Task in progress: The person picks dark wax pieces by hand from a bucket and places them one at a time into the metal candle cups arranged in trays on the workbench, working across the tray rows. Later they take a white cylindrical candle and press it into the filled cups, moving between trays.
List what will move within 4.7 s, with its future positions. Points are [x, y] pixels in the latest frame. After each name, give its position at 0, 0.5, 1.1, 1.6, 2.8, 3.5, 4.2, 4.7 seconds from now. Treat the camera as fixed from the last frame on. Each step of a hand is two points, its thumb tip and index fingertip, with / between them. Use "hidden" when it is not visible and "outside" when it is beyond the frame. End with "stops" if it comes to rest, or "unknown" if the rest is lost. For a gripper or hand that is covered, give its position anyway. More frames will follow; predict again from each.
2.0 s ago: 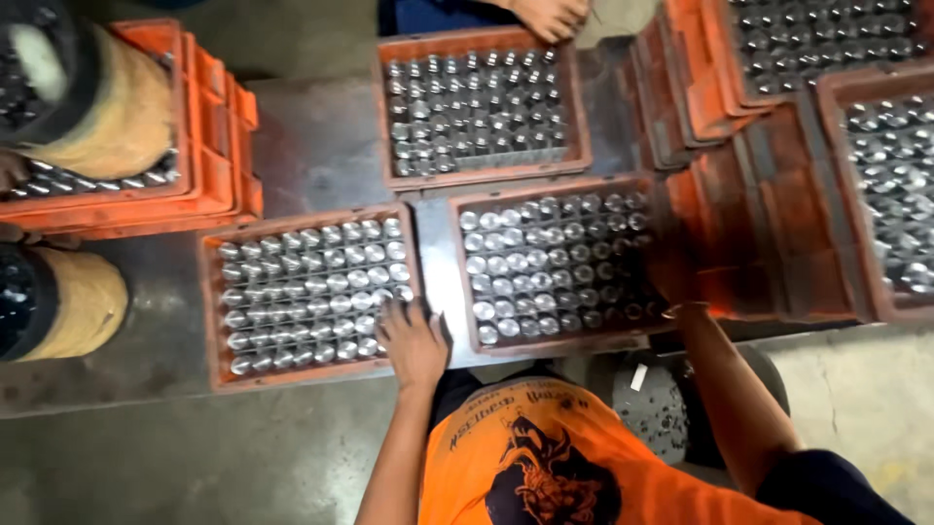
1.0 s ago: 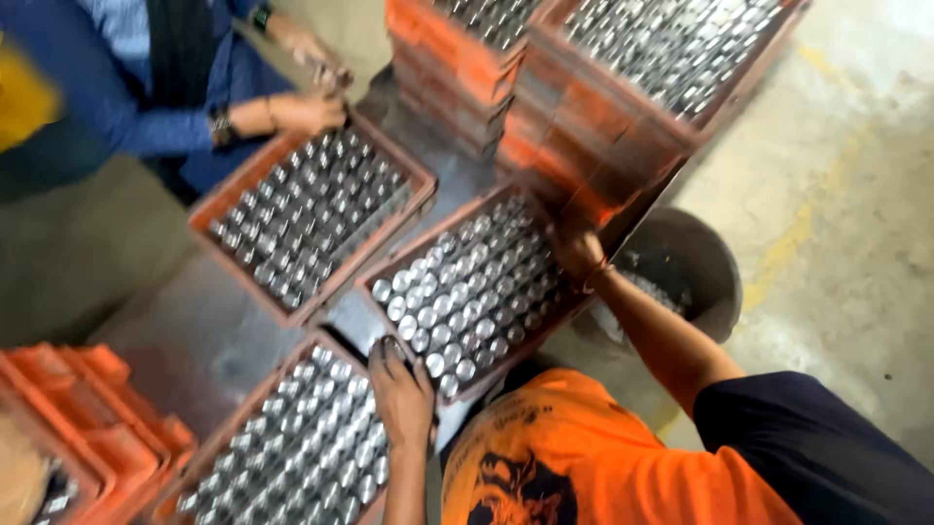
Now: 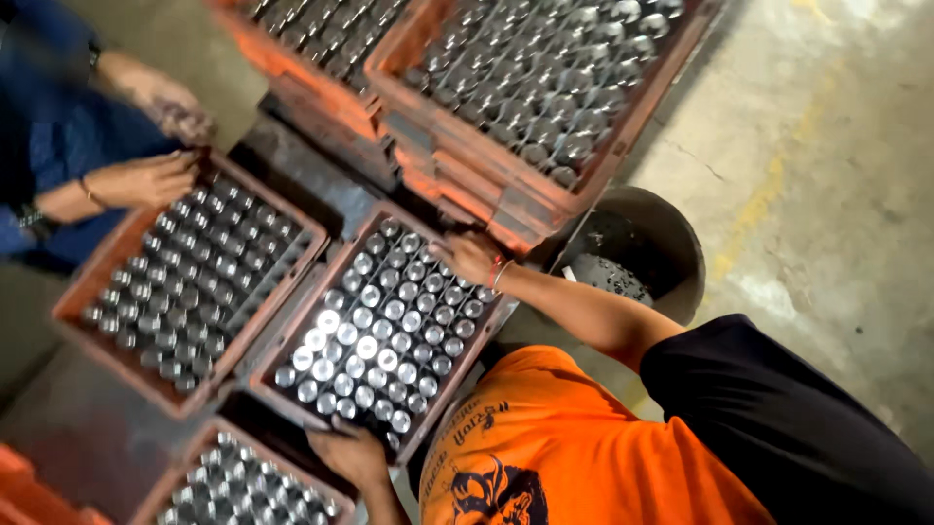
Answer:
brown tray of shiny metal cups: [241, 489] [241, 489] [241, 489] [241, 489] [278, 488] [285, 473] [281, 483] outside
left hand: [337, 417]/[304, 425] [382, 417]/[339, 408] [378, 475]/[336, 469] outside outside outside outside outside
right hand: [425, 246]/[447, 247] [432, 342]/[433, 300] [443, 318]/[443, 291] [448, 308]/[450, 287] [311, 454]/[310, 417] [322, 426]/[339, 396] [326, 441]/[341, 408] outside

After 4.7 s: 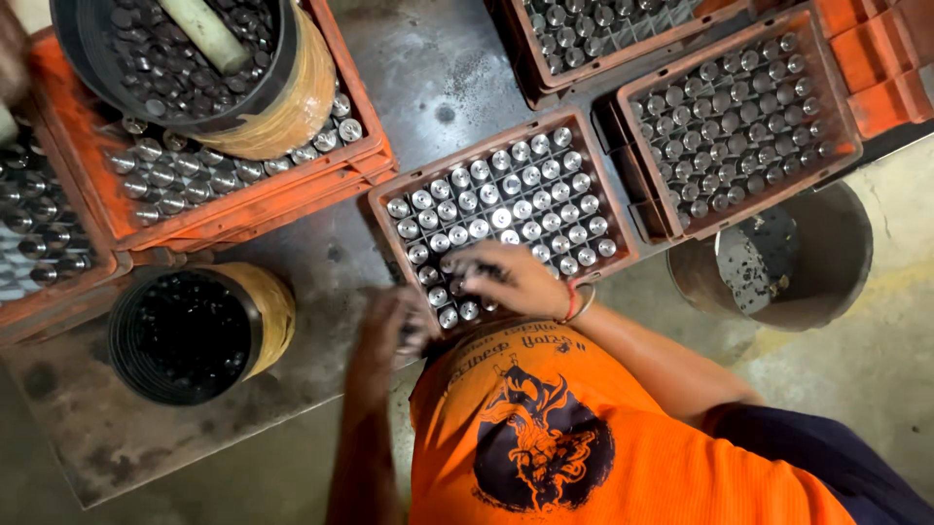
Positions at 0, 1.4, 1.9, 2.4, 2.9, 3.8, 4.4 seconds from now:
handful of dark wax pieces: [410, 330] [461, 321] [467, 317] [469, 314] [472, 314] [453, 320] [455, 321]
left hand: [402, 294]/[407, 308] [475, 323]/[468, 313] [483, 314]/[478, 313] [479, 285]/[488, 299] [472, 279]/[492, 297] [440, 291]/[469, 293] [437, 292]/[469, 297]
right hand: [473, 279]/[460, 258] [488, 193]/[492, 186] [604, 199]/[633, 182] [559, 229]/[559, 211] [485, 295]/[485, 287] [459, 221]/[459, 210] [486, 221]/[490, 211]

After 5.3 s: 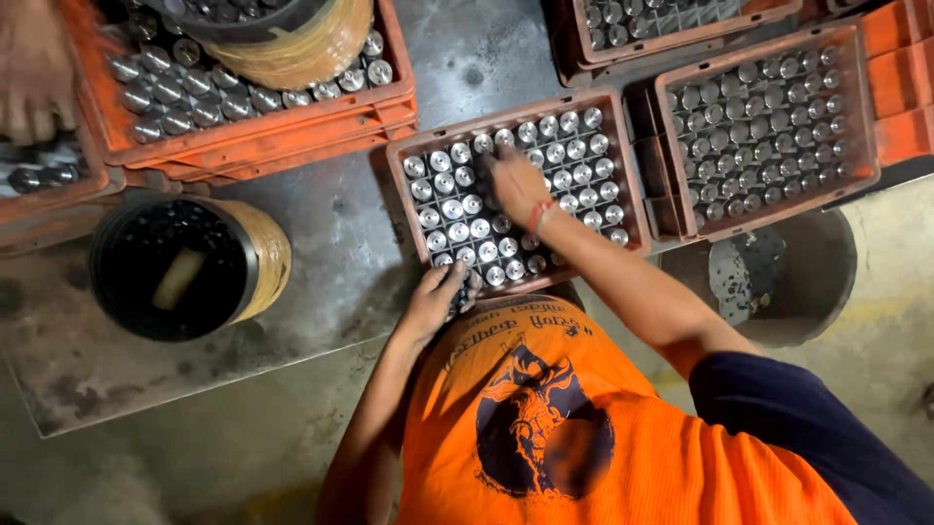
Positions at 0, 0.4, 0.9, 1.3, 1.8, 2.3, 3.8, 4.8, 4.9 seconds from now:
handful of dark wax pieces: [460, 296] [463, 298] [460, 301] [457, 301] [448, 309] [463, 316] [462, 323] [453, 331] [452, 332]
left hand: [461, 266]/[474, 286] [464, 261]/[478, 279] [459, 278]/[467, 299] [468, 288]/[472, 308] [438, 277]/[460, 294] [464, 305]/[478, 308] [460, 306]/[474, 319] [462, 317]/[469, 323] [455, 310]/[462, 326]
right hand: [480, 183]/[479, 169] [471, 280]/[465, 263] [421, 165]/[412, 153] [403, 168]/[396, 154] [457, 294]/[448, 286] [440, 157]/[436, 152] [447, 203]/[446, 199] [419, 181]/[417, 172] [423, 206]/[419, 195]

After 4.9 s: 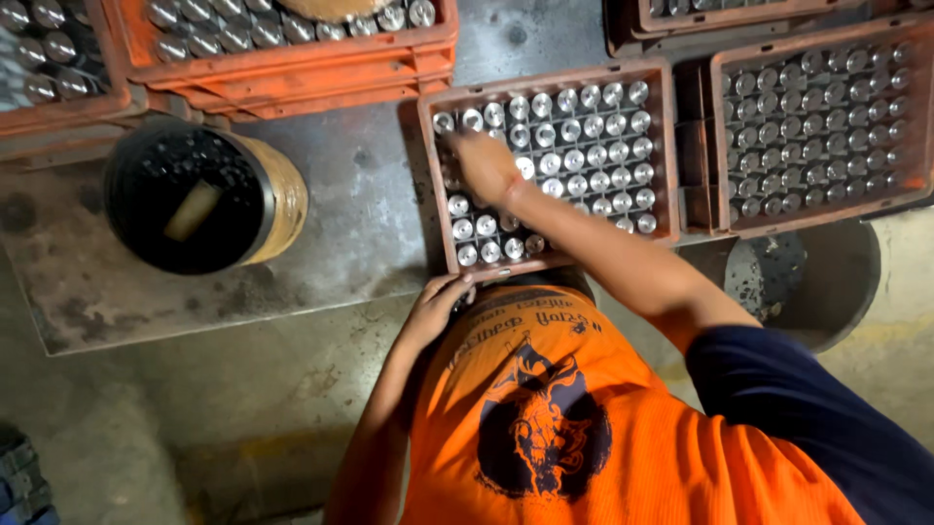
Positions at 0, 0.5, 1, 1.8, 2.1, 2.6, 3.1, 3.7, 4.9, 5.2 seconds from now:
left hand: [468, 278]/[473, 296] [465, 269]/[478, 287] [479, 287]/[483, 287] [457, 269]/[471, 278] [460, 283]/[477, 283] [463, 278]/[468, 268] [463, 262]/[475, 262] [466, 272]/[477, 278] [477, 290]/[482, 289] [479, 296]/[483, 297]
right hand: [448, 168]/[445, 156] [477, 250]/[463, 238] [479, 139]/[476, 138] [468, 204]/[463, 193] [455, 178]/[453, 178] [469, 281]/[452, 260] [480, 257]/[462, 237] [498, 136]/[499, 136] [502, 107]/[495, 99] [495, 115]/[490, 110]

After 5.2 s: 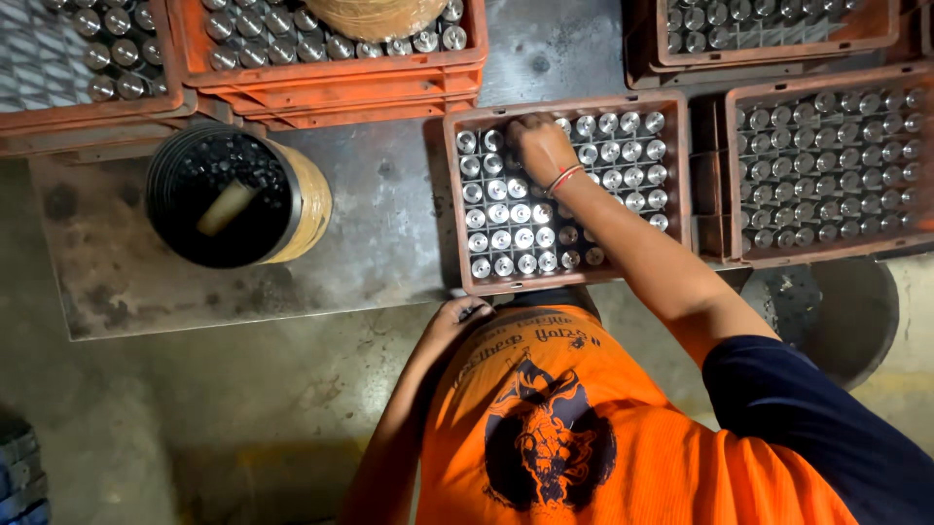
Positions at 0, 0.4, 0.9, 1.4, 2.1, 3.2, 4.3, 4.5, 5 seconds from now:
handful of dark wax pieces: [470, 312] [474, 316] [480, 331] [476, 319] [469, 291] [469, 290] [459, 288] [466, 296] hidden
left hand: [489, 310]/[492, 312] [496, 312]/[494, 314] [499, 325]/[502, 326] [489, 316]/[497, 306] [482, 282]/[492, 282] [469, 262]/[483, 282] [458, 256]/[477, 270] [462, 255]/[489, 285] [477, 283]/[491, 280]
right hand: [516, 136]/[511, 131] [519, 138]/[510, 127] [509, 135]/[502, 133] [496, 218]/[496, 210] [484, 282]/[479, 276] [502, 285]/[479, 277] [467, 279]/[462, 260] [471, 284]/[469, 273] [516, 200]/[514, 187]

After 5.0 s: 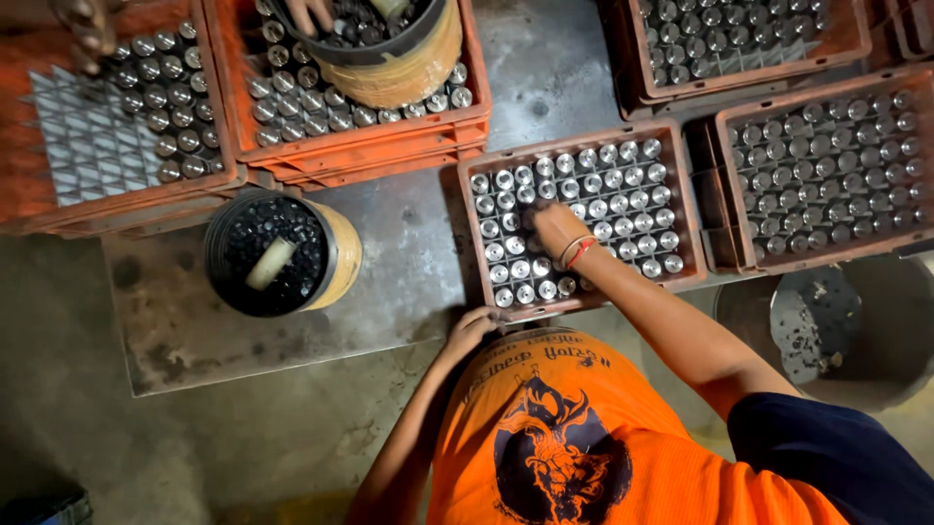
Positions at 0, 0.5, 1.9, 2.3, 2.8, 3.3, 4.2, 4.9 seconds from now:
left hand: [501, 313]/[515, 310] [507, 319]/[520, 312] [520, 327]/[520, 331] [502, 322]/[504, 328] [499, 316]/[505, 328] [496, 346]/[505, 346] [483, 316]/[497, 331] [491, 321]/[505, 336]
right hand: [531, 231]/[528, 220] [530, 229]/[527, 215] [490, 245]/[488, 247] [499, 258]/[498, 247] [505, 336]/[500, 322] [515, 246]/[516, 242] [491, 340]/[489, 323] [549, 217]/[553, 209]

